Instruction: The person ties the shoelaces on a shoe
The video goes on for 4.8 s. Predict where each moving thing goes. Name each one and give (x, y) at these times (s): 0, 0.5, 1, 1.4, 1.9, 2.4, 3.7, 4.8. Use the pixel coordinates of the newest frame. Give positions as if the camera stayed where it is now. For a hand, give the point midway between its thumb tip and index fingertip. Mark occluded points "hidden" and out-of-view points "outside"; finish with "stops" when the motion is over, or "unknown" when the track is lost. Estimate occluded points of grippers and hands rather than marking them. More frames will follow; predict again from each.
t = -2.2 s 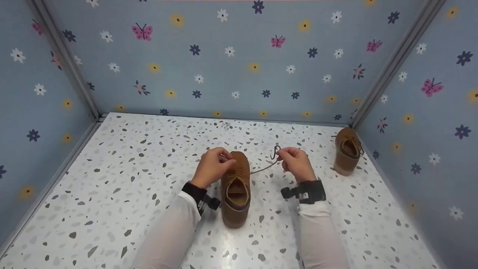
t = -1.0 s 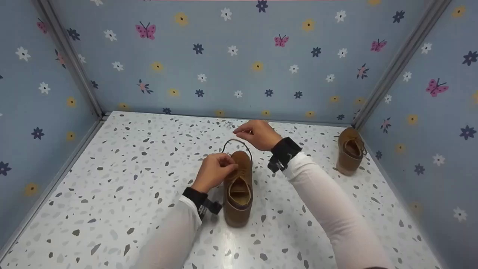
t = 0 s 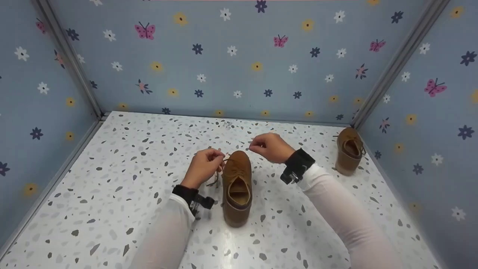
left hand: (219, 154) (214, 157) (215, 159) (215, 161) (203, 152) (206, 167) (197, 155) (218, 183)
right hand: (244, 147) (228, 167) (227, 175) (227, 167) (229, 163) (231, 162) (235, 165) (240, 156)

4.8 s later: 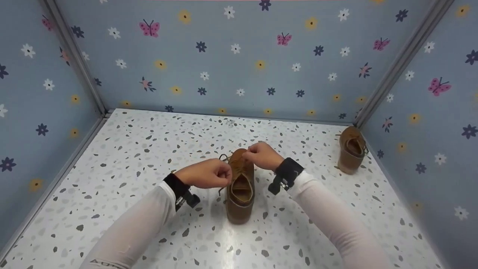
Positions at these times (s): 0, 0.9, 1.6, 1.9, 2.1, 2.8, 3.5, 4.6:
brown shoelace: (230, 163) (234, 164) (243, 170) (239, 172) (237, 170) (238, 167) (239, 167) (237, 171)
left hand: (221, 180) (231, 183) (236, 177) (224, 159) (225, 154) (232, 154) stops
right hand: (243, 154) (242, 154) (243, 155) (242, 156) (241, 155) (238, 155) (241, 155) (234, 184)

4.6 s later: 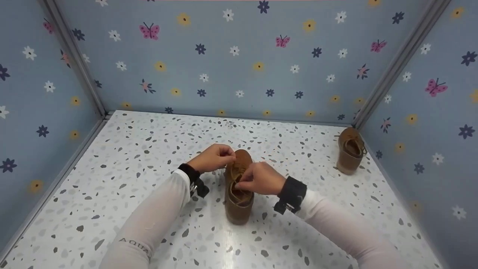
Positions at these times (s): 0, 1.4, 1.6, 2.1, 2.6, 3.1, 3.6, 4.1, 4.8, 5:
left hand: (230, 156) (228, 156) (228, 157) (227, 157) (227, 156) (227, 156) (223, 157) (222, 159) (221, 162) (222, 165)
right hand: (234, 185) (245, 175) (240, 176) (230, 184) (244, 172) (254, 166) (243, 166) stops

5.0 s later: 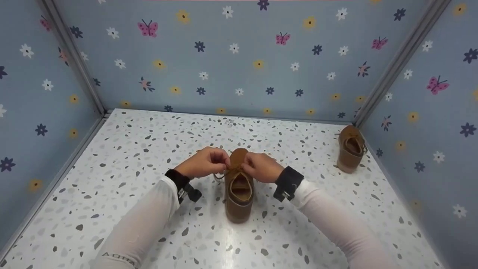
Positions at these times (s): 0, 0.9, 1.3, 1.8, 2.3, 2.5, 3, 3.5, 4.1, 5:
left hand: (221, 164) (226, 175) (227, 174) (224, 156) (230, 160) stops
right hand: (240, 164) (240, 162) (240, 163) (240, 163) (240, 163) (239, 163) (239, 163) (240, 164) (242, 175) (249, 166)

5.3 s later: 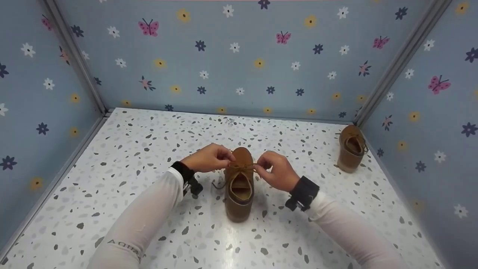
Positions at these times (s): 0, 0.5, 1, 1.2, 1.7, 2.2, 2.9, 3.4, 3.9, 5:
left hand: (226, 160) (221, 160) (219, 159) (218, 159) (219, 154) (220, 153) (222, 151) (223, 152) (224, 153) (232, 144)
right hand: (251, 164) (257, 162) (258, 161) (258, 161) (257, 158) (256, 160) (253, 159) (255, 162) (258, 163) (255, 151)

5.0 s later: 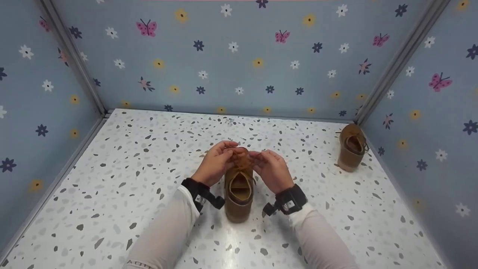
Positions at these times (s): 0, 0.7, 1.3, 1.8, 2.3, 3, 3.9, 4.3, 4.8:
brown suede shoe: (239, 185) (239, 185) (239, 185) (239, 185) (239, 185) (239, 185) (239, 185) (230, 176) (200, 155)
brown shoelace: (240, 163) (242, 169) (241, 170) (242, 172) (241, 169) (247, 173) (247, 173) (238, 162) (207, 144)
left hand: (231, 144) (228, 144) (225, 151) (223, 153) (219, 149) (223, 171) (223, 176) (213, 165) (182, 148)
right hand: (254, 151) (261, 151) (267, 153) (267, 153) (266, 151) (269, 152) (276, 151) stops

